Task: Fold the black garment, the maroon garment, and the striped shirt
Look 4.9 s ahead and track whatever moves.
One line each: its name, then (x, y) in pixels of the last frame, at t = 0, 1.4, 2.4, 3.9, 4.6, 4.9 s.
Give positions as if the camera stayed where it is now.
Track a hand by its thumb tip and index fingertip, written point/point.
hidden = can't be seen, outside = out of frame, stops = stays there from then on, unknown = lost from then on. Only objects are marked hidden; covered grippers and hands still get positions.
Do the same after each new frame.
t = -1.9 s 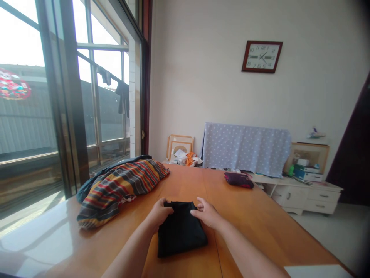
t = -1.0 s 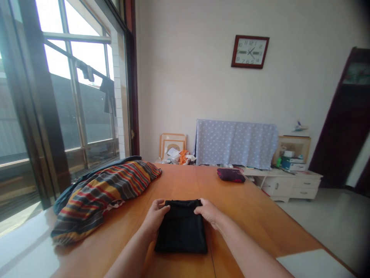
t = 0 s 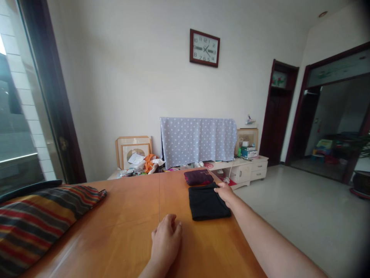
folded black garment: hidden (204, 198) (206, 197) (205, 197) (213, 198) (213, 198)
left hand: (179, 224)/(176, 220) (181, 227)/(181, 227) (180, 226)/(181, 228) (180, 226)/(181, 229) (180, 226)/(181, 228) (178, 224)/(178, 227)

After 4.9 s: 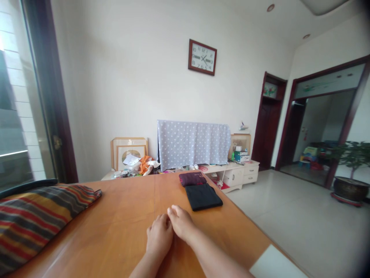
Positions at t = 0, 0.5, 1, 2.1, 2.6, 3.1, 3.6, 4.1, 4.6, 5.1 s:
multicolored striped shirt: (38, 216) (38, 216) (38, 216) outside (90, 251) (118, 255) (131, 253) (146, 255) (146, 256) (134, 267)
left hand: (171, 222)/(172, 224) (167, 224)/(167, 229) (69, 263)/(73, 259) (55, 270)/(54, 245) outside (78, 261)/(81, 248) outside (69, 258)/(71, 262) outside/(102, 266) outside/(91, 276)
right hand: (170, 209)/(171, 206) (164, 221)/(161, 220) (147, 244)/(146, 245) (143, 248)/(145, 254) (157, 229)/(155, 232) (148, 240)/(150, 242) (153, 241)/(151, 237) (168, 218)/(170, 214) (151, 247)/(156, 231) outside/(131, 273)

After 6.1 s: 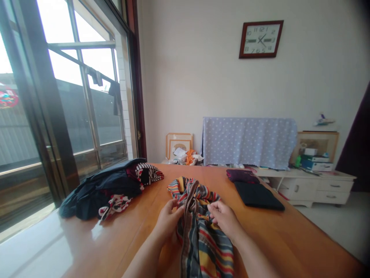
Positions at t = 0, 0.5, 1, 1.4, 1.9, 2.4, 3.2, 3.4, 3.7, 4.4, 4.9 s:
multicolored striped shirt: (200, 226) (200, 230) (196, 233) (194, 234) (197, 234) (198, 234) (191, 238) (191, 238) (196, 231) (193, 227) (197, 222)
right hand: (209, 205)/(208, 210) (214, 207)/(212, 209) (243, 192)/(236, 197) unknown

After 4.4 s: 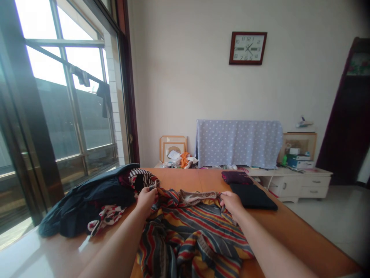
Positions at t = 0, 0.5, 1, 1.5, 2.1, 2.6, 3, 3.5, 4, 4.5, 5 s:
multicolored striped shirt: (192, 234) (196, 229) (196, 228) (190, 223) (184, 206) (188, 216) (185, 216) (186, 215) (194, 241) (193, 240) (190, 245)
left hand: (158, 190)/(157, 190) (168, 186)/(169, 188) (170, 194)/(170, 194) (164, 184)/(164, 188) (167, 174)/(156, 168) (163, 193)/(161, 191) (163, 223)/(160, 224) (138, 258)/(138, 253) outside/(125, 270) outside/(112, 267) outside
right hand: (222, 196)/(220, 197) (218, 188)/(216, 188) (222, 185)/(221, 185) (221, 183)/(220, 184) (203, 169)/(204, 168) (210, 197)/(208, 194) (214, 227)/(214, 225) (245, 253)/(239, 251) outside outside outside

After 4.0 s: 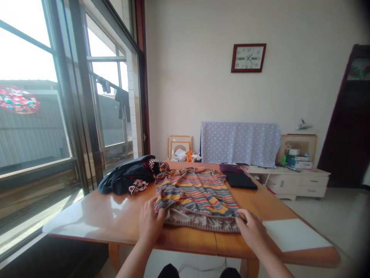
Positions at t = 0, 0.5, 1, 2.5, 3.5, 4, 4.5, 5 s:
multicolored striped shirt: (195, 197) (194, 197) (192, 198) (192, 206) (196, 229) (197, 223) (199, 234) (194, 229)
left hand: (161, 209)/(159, 200) (150, 205)/(151, 201) (135, 214)/(135, 207) (176, 235)/(173, 223) (135, 245)/(135, 241) (144, 221)/(144, 216) (131, 236)/(126, 237) (146, 203)/(143, 207)
right hand: (241, 219)/(239, 213) (247, 220)/(243, 213) (250, 220)/(246, 214) (246, 228)/(244, 220) (270, 251)/(263, 244) (253, 226)/(250, 213) (272, 241)/(267, 228) (223, 211)/(220, 207)

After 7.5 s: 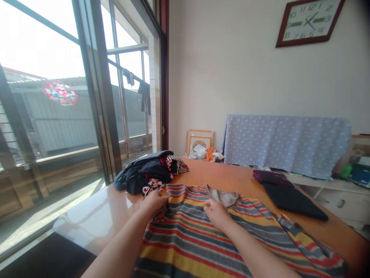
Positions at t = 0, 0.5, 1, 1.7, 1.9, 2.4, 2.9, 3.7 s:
multicolored striped shirt: (207, 239) (199, 241) (202, 245) (214, 238) (214, 238) (214, 238) (224, 236) (230, 232)
left hand: (167, 197)/(162, 199) (149, 193)/(147, 192) unknown
right hand: (207, 206)/(205, 205) (208, 208)/(205, 209) (207, 208)/(205, 210) (209, 207)/(206, 208) (223, 199)/(220, 201) (247, 206)/(244, 201) (306, 206)/(299, 203) (343, 221)/(338, 221)

